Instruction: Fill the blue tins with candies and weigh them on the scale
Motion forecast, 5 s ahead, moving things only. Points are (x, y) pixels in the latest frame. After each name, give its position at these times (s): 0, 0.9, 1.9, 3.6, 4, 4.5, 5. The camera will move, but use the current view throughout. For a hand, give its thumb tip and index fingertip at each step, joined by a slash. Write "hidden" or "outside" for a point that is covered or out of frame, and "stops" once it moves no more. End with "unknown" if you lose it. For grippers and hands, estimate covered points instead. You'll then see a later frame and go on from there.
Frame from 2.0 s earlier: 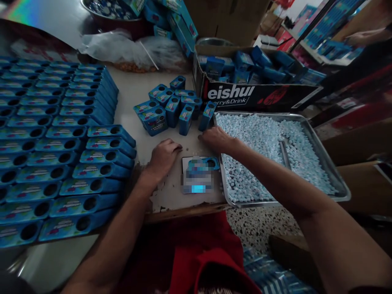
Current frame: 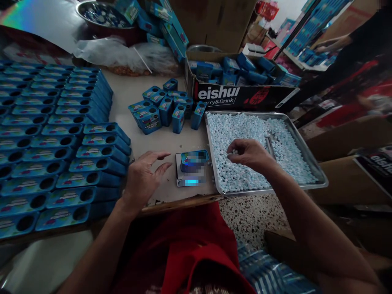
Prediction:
blue candy tin: (194, 159) (194, 159) (194, 159) (108, 121) (102, 122) stops
left hand: (169, 163)/(170, 155) (162, 167)/(163, 160) (188, 165)/(186, 146) (118, 140)/(122, 129) (146, 176)/(159, 168) (166, 171)/(174, 160) (175, 166)/(171, 147)
right hand: (227, 158)/(226, 156) (199, 157)/(197, 154) (221, 140)/(218, 143) (236, 156)/(237, 155) (231, 167)/(225, 163) (233, 159)/(234, 159) (210, 151)/(210, 150)

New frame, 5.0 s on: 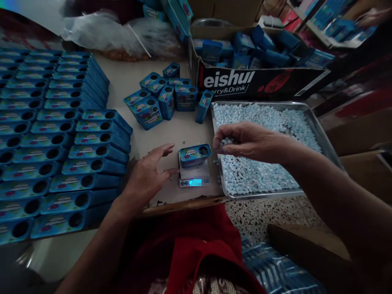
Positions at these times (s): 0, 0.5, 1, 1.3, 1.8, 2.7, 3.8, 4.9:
blue candy tin: (195, 155) (199, 157) (57, 44) (101, 94) (104, 109) (97, 105) stops
blue candy tin: (149, 114) (149, 114) (145, 114) (151, 117) (193, 159) (192, 158) (71, 35) (97, 96)
blue candy tin: (166, 102) (166, 102) (166, 102) (166, 102) (166, 102) (166, 102) (166, 103) (196, 157)
left hand: (178, 167)/(174, 145) (196, 168)/(199, 152) (68, 51)/(29, 4) (107, 93)/(105, 77) (123, 109)/(109, 98) (172, 175)/(173, 154) (75, 41)/(52, 1) (106, 149)/(111, 130)
right hand: (219, 154)/(219, 152) (219, 116)/(218, 115) (155, 104)/(153, 104) (164, 115)/(164, 117) (205, 163)/(202, 163) (211, 154)/(211, 152) (173, 97)/(169, 96) (250, 138)/(255, 143)

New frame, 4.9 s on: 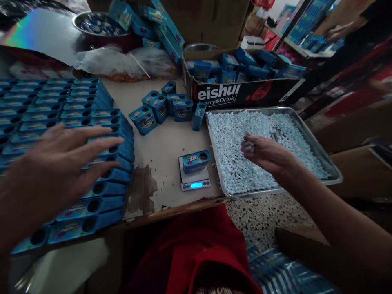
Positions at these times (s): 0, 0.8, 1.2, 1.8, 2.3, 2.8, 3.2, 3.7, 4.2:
left hand: (119, 157)/(122, 141) (179, 170)/(179, 151) (184, 170)/(182, 149) (180, 169)/(179, 151) (184, 159)/(184, 153) (208, 154)/(208, 153) (174, 156)/(174, 155) (174, 162)/(171, 155) (179, 169)/(168, 152)
right hand: (241, 140)/(246, 144) (207, 152)/(208, 153) (205, 151)/(204, 156) (201, 155)/(199, 158) (203, 146)/(197, 144) (244, 170)/(237, 157) (240, 162)/(236, 161) (228, 159)/(226, 156) (230, 147)/(228, 144)

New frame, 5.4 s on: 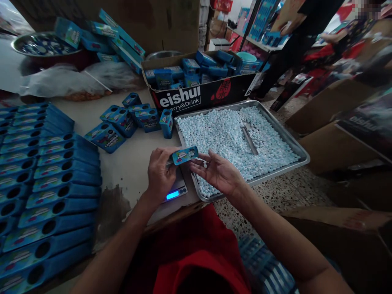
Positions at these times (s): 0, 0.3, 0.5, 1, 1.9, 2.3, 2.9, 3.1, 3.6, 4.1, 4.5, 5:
blue candy tin: (184, 156) (160, 166) (160, 175) (159, 177) (158, 181) outside (67, 127) (68, 130) (60, 131) stops
blue candy tin: (167, 123) (167, 123) (167, 123) (167, 123) (173, 147) (166, 173) (169, 171) (169, 171) (169, 171) (161, 173) (154, 176) (154, 176)
left hand: (179, 160)/(180, 151) (166, 174)/(158, 163) (166, 183)/(158, 172) (146, 190)/(137, 172) (161, 185)/(159, 172) (29, 165)/outside (79, 121)/(72, 120) (81, 135)/(71, 122) (151, 193)/(138, 171) (170, 186)/(155, 160) (149, 186)/(139, 167) (134, 184)/(132, 179)
right hand: (206, 150)/(199, 153) (201, 163)/(197, 155) (195, 161)/(193, 159) (179, 124)/(172, 116) (176, 149)/(179, 147) (169, 177)/(172, 171) (208, 169)/(206, 157) (209, 173)/(205, 161) (210, 162)/(210, 161) (189, 164)/(188, 163) (173, 166)/(169, 171) (205, 164)/(201, 159)

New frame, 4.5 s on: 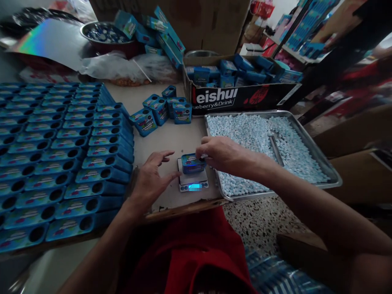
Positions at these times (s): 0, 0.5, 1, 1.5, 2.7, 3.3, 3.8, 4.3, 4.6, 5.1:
blue candy tin: (193, 163) (193, 163) (198, 161) (198, 161) (195, 161) (197, 162) (218, 159) (215, 156) (214, 155) (211, 158)
left hand: (180, 171)/(173, 152) (171, 166)/(170, 161) (190, 162)/(187, 158) (201, 156)/(197, 155) (162, 159)/(160, 160) (186, 169)/(185, 155) (208, 160)/(216, 153) (204, 156)/(215, 151) (205, 157)/(212, 149) (205, 160)/(212, 154)
right hand: (206, 158)/(201, 162) (231, 162)/(227, 157) (233, 166)/(234, 165) (232, 161)/(232, 159) (235, 176)/(230, 170) (236, 173)/(236, 172) (231, 150)/(225, 156) (226, 152)/(223, 155) (223, 157)/(223, 152) (216, 163)/(213, 165)

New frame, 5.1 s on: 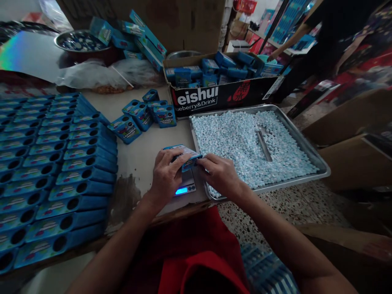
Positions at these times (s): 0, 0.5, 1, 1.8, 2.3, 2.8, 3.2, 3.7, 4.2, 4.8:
blue candy tin: (190, 161) (99, 146) (85, 100) (84, 111) stops
blue candy tin: (125, 129) (123, 130) (121, 130) (180, 172) stops
left hand: (186, 164)/(192, 156) (96, 149)/(83, 132) (86, 97)/(84, 86) (153, 155)/(156, 153) (168, 156)/(169, 156) (93, 106)/(89, 105) unknown
right hand: (198, 166)/(196, 167) (185, 145)/(180, 139) (127, 128)/(131, 128) (188, 175)/(188, 177) (196, 173)/(196, 160) (226, 164)/(231, 154) (229, 169)/(226, 155) (223, 163)/(220, 162) (196, 170)/(190, 170) (188, 167)/(173, 168)

